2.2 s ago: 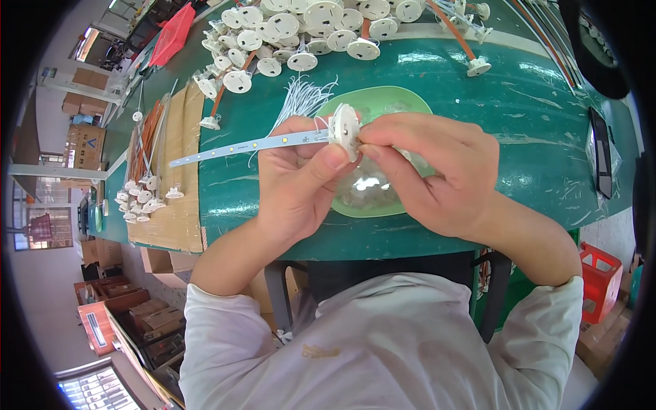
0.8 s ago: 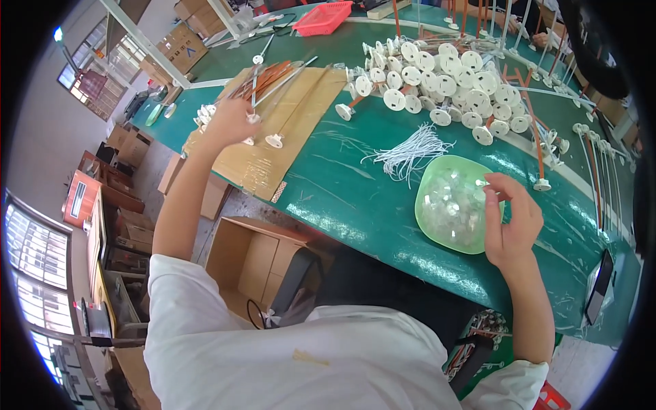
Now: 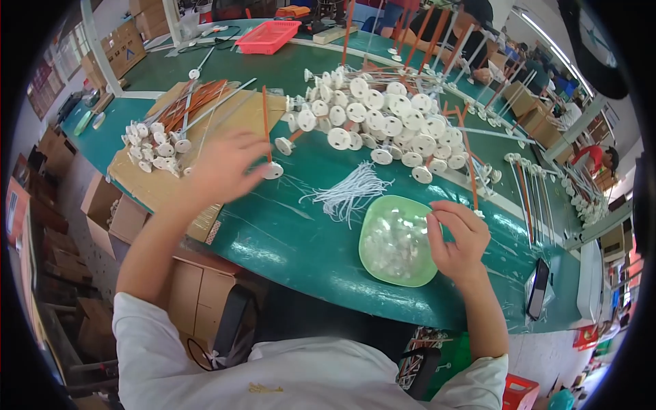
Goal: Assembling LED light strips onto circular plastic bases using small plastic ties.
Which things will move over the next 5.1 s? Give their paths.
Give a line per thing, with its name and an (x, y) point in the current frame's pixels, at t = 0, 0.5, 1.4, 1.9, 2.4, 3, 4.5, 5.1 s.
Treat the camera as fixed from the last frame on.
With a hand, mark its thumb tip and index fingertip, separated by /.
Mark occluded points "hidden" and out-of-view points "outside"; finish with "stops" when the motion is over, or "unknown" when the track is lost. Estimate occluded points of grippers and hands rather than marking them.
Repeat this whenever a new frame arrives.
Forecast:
LED strip on round white base: (271, 169) (198, 160) (191, 175) stops
LED strip on round white base: hidden hidden (410, 86) (419, 237) (411, 261) (406, 250) (402, 225) (402, 226)
left hand: (256, 163)/(255, 151) (210, 176)/(206, 173) (313, 143)/(318, 138) (410, 261)/(437, 222) (401, 283)/(429, 237) (401, 271)/(424, 225) (396, 247)/(407, 199) (397, 242)/(410, 199)
right hand: (433, 218)/(437, 215) (443, 124)/(444, 120) (410, 82)/(411, 77) (424, 252)/(430, 245) (411, 270)/(428, 260) (417, 256)/(425, 247) (419, 247)/(419, 243) (415, 248)/(416, 235)

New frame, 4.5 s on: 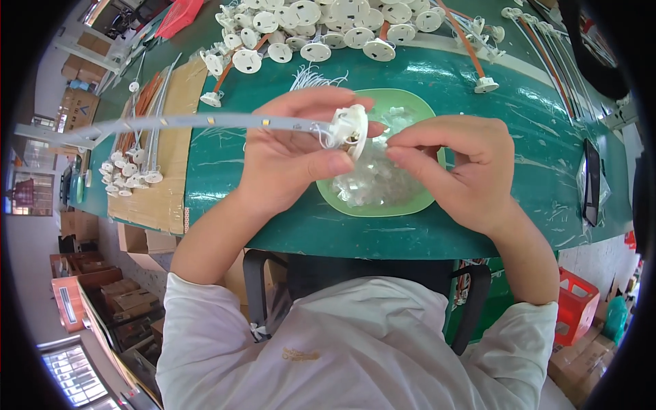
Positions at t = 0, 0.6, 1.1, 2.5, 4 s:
LED strip on round white base: (347, 130) (356, 129) (377, 154) (375, 146) (386, 152)
left hand: (344, 167)/(348, 87) (338, 161)/(348, 86) (334, 181)/(363, 107) (337, 213)/(351, 113) (350, 218)/(364, 126)
right hand: (400, 152)/(397, 146) (390, 156)/(382, 137) (403, 136)/(388, 110) (405, 172)/(407, 165) (381, 174)/(384, 168)

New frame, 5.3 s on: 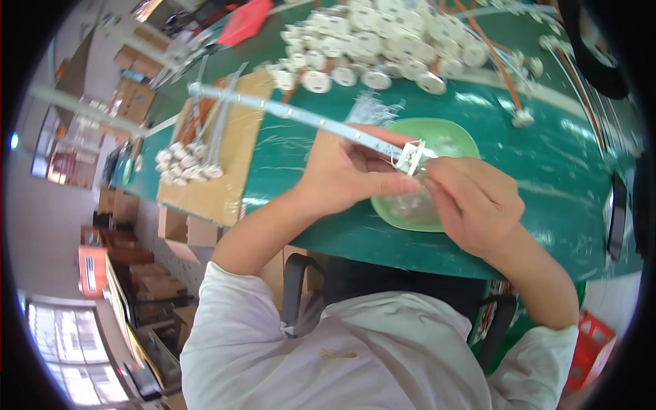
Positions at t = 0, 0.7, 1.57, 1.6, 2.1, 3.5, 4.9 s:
LED strip on round white base: (411, 158) (216, 163) (220, 173) stops
orange-backed LED strip on round white base: (523, 119) (523, 119) (528, 102) (528, 103) (460, 161) (444, 166) (448, 180)
left hand: (396, 186)/(396, 139) (239, 161)/(221, 147) (399, 117)/(392, 117) (402, 118)/(396, 117) (435, 171)/(450, 129) (447, 186)/(448, 157) (448, 195)/(458, 172)
right hand: (435, 183)/(436, 170) (448, 172)/(457, 184) (529, 96)/(532, 103) (532, 92)/(534, 100) (479, 136)/(475, 130) (461, 153)/(461, 138) (462, 148)/(465, 143)

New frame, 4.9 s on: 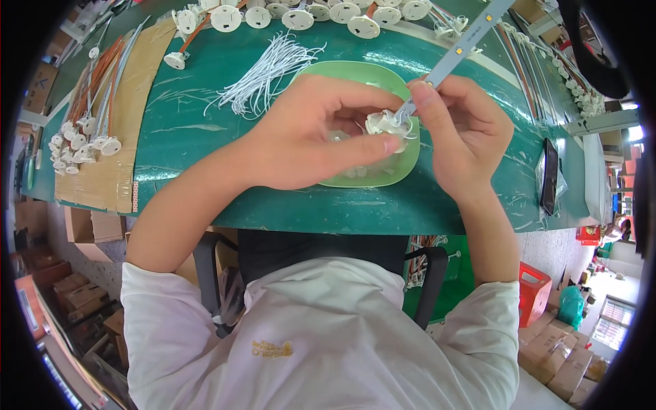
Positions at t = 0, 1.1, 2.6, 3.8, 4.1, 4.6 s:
orange-backed LED strip on round white base: (388, 127) (390, 129) (389, 126) (528, 37) (507, 30) hidden
left hand: (395, 143)/(401, 118) (392, 143)/(397, 109) (391, 154)/(394, 114) (354, 127)/(356, 109) (350, 137)/(356, 115) (364, 143)/(360, 116)
right hand: (412, 91)/(413, 87) (415, 92)/(414, 81) (412, 106)/(415, 99) (529, 57)/(532, 57) (511, 50)/(514, 53) (491, 25)/(487, 15)

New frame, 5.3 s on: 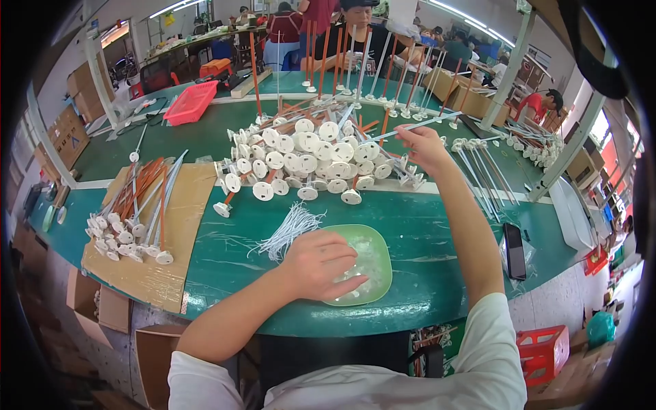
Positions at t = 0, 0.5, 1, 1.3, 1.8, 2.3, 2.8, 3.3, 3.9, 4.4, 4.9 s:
orange-backed LED strip on round white base: hidden (367, 156) (425, 187) (373, 252) (366, 255) (369, 254) (378, 268) (372, 259) (370, 257) (372, 255) (376, 256)
left hand: (359, 275)/(352, 265) (358, 267)/(354, 260) (357, 261)/(354, 257) (366, 267)/(371, 236) (361, 271)/(370, 230) (362, 270)/(378, 232) (366, 277)/(382, 236) (366, 272)/(373, 217) (362, 268)/(365, 211) (365, 264)/(367, 215) (365, 262)/(371, 221)
right hand: (399, 127)/(396, 130) (363, 160)/(368, 142) (415, 199)/(427, 177) (373, 254)/(388, 238) (380, 259)/(384, 257) (382, 272)/(377, 266) (379, 279)/(383, 280) (379, 267)/(380, 264) (379, 260)/(385, 259) (379, 257)/(389, 253) (377, 262)/(387, 253)

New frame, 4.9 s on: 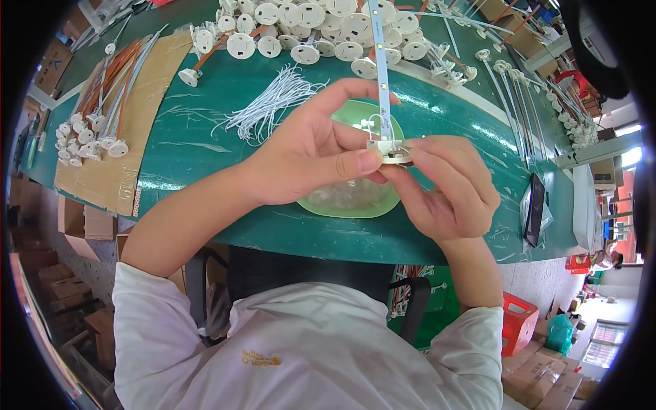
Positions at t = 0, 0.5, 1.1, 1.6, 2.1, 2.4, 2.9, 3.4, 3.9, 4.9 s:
orange-backed LED strip on round white base: (391, 152) (384, 140) (373, 144) (373, 152) (379, 155) (371, 151) (368, 150) (373, 151) (377, 156) (370, 149)
left hand: (374, 157)/(392, 98) (376, 149)/(384, 95) (371, 163)/(381, 93) (372, 178)/(390, 110) (368, 180)/(394, 113) (364, 176)/(387, 116) (367, 167)/(393, 128) (371, 173)/(396, 125) (371, 181)/(393, 117) (371, 171)/(393, 119)
right hand: (389, 162)/(411, 151) (468, 115)/(460, 129) (440, 132)/(437, 126) (393, 154)/(392, 138) (402, 146)/(396, 149) (404, 149)/(413, 137) (393, 159)/(388, 144) (390, 154)/(394, 144) (397, 153)/(394, 150) (390, 156)/(396, 142)

